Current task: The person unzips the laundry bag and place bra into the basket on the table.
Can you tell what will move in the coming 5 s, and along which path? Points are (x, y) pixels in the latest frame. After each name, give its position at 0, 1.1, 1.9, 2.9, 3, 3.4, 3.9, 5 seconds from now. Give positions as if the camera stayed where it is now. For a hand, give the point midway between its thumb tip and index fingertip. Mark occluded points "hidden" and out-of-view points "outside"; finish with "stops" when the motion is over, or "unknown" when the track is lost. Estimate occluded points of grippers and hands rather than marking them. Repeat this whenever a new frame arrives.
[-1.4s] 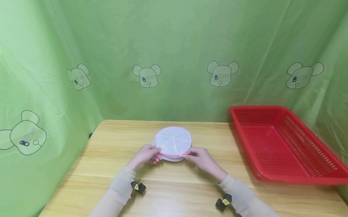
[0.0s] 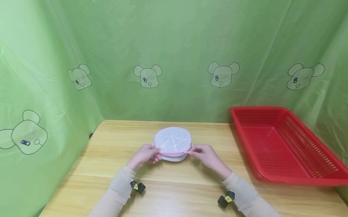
left hand: (170, 152) (170, 152) (169, 152) (169, 152) (169, 152) (170, 151) (166, 148) (161, 132)
right hand: (197, 152) (201, 149) (203, 147) (204, 147) (204, 147) (204, 148) (205, 145) (185, 134)

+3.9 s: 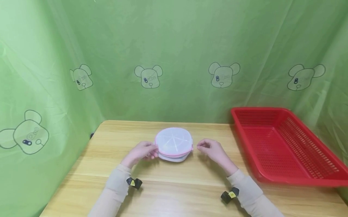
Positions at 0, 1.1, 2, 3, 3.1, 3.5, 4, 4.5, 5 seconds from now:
left hand: (167, 148) (161, 133) (166, 137) (167, 140) (167, 139) (167, 139) (168, 139) (169, 142) (168, 143)
right hand: (205, 146) (185, 134) (176, 144) (176, 145) (177, 145) (177, 145) (176, 143) (178, 142) (179, 141)

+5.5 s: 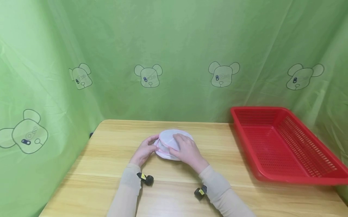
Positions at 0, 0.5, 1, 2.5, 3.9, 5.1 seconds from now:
right hand: (180, 141) (182, 138) (186, 135) (195, 130) (211, 125) (224, 128)

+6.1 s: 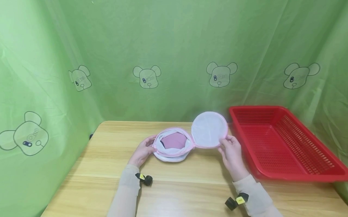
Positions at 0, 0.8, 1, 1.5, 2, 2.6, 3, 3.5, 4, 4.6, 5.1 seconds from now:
right hand: (229, 136) (230, 141) (230, 142) (231, 145) (230, 148) (231, 150) (230, 150) (230, 148) (236, 151) (233, 150) (226, 142)

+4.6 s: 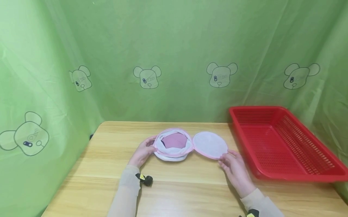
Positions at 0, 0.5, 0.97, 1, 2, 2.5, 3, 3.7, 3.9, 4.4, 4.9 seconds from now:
right hand: (233, 151) (226, 142) (216, 137) (215, 137) (190, 136) (184, 138) (181, 139) (182, 141) (182, 141) stops

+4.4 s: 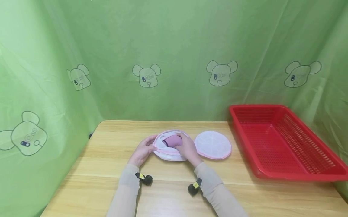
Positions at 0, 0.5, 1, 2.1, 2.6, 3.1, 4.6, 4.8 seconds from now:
pink bra with black straps: (173, 141) (173, 140) (173, 139) (176, 134) (177, 132) (178, 130) (185, 120) (187, 119)
right hand: (184, 140) (185, 139) (184, 138) (186, 134) (187, 133) (188, 130) (195, 118) (197, 117)

